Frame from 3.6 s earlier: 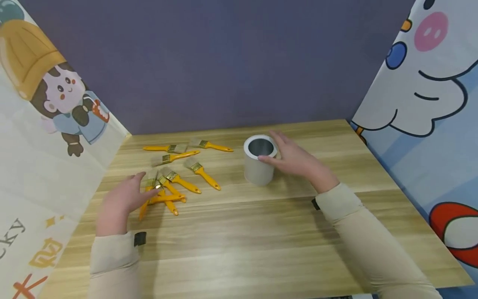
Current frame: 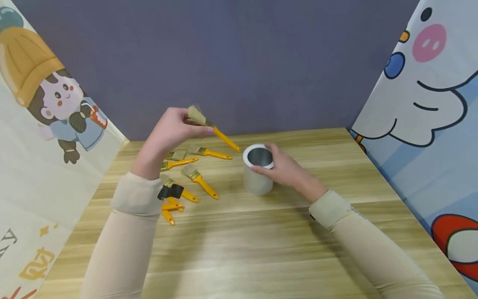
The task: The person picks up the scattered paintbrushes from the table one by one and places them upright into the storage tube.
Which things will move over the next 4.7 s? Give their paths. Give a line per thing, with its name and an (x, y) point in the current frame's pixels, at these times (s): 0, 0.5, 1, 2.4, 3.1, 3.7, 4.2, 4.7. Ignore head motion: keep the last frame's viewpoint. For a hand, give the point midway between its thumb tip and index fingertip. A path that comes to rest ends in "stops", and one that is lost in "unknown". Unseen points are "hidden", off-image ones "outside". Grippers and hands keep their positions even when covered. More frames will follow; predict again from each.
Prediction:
yellow-handled paintbrush: (214, 129) (248, 142) (261, 149) (266, 162) stops
yellow-handled paintbrush: (170, 207) (170, 207) (170, 207) (170, 207) (170, 207) (154, 207) (149, 197) (159, 164)
left hand: (209, 131) (250, 142) (265, 157) (195, 140) (156, 194) (145, 215) (140, 197) (157, 158)

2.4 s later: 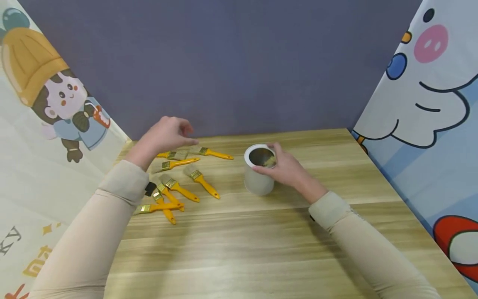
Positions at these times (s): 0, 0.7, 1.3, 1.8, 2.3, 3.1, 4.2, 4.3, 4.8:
yellow-handled paintbrush: (155, 208) (155, 208) (157, 206) (153, 195) (162, 163) (250, 125) (254, 153) stops
left hand: (197, 140) (158, 193) (147, 214) (142, 196) (159, 158) (252, 120) (257, 155) (255, 156) (251, 156)

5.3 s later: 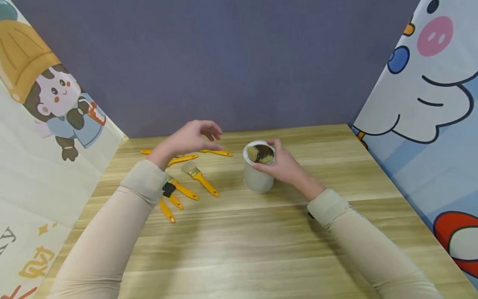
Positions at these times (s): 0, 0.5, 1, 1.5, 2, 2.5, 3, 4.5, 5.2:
yellow-handled paintbrush: (201, 179) (201, 179) (202, 177) (205, 178) (206, 178) (204, 174) (204, 155) (250, 133) (249, 142)
left hand: (223, 143) (200, 158) (196, 175) (197, 175) (198, 177) (193, 172) (195, 151) (255, 131) (255, 146)

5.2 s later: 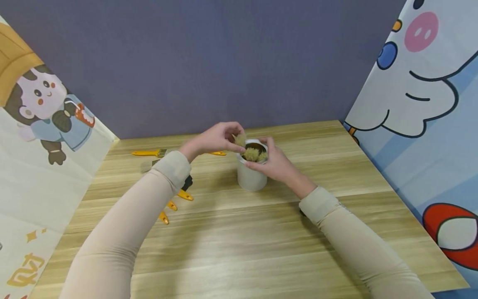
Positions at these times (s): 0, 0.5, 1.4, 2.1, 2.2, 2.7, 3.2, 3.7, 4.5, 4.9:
yellow-handled paintbrush: (164, 218) (164, 218) (164, 218) (164, 218) (164, 218) (151, 206) (155, 206) (149, 213) (152, 212) (152, 199)
yellow-handled paintbrush: (172, 205) (172, 205) (172, 205) (172, 205) (172, 205) (172, 205) (159, 197) (155, 202) (163, 198) (163, 198)
yellow-handled paintbrush: (184, 195) (184, 195) (184, 195) (184, 195) (184, 195) (184, 195) (168, 189) (164, 192) (171, 189) (171, 189)
left hand: (246, 145) (245, 142) (182, 140) (153, 179) (151, 183) (151, 200) (149, 206) (149, 209) (145, 207) (148, 187)

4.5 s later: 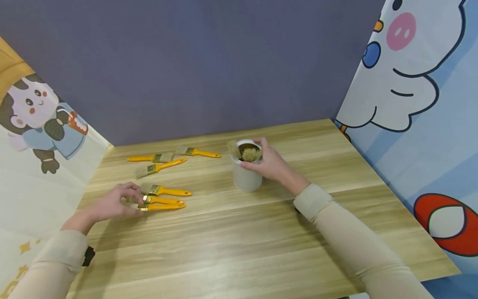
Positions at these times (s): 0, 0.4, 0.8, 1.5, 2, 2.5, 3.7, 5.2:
yellow-handled paintbrush: (155, 207) (154, 192) (151, 167) (193, 111) (231, 117) (236, 132) (240, 141) (239, 141)
left hand: (142, 211) (145, 191) (144, 168) (192, 108) (231, 112) (238, 129) (243, 139) (208, 127)

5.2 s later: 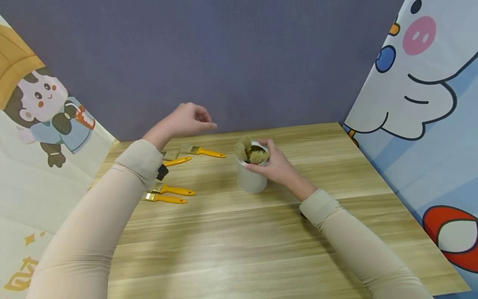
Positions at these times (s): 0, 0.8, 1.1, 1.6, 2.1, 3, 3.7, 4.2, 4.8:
yellow-handled paintbrush: (204, 151) (204, 151) (205, 150) (205, 149) (207, 143) (212, 98) (239, 106) (249, 129) (248, 132)
left hand: (215, 127) (197, 150) (197, 150) (195, 151) (196, 145) (205, 95) (238, 98) (251, 123) (251, 130)

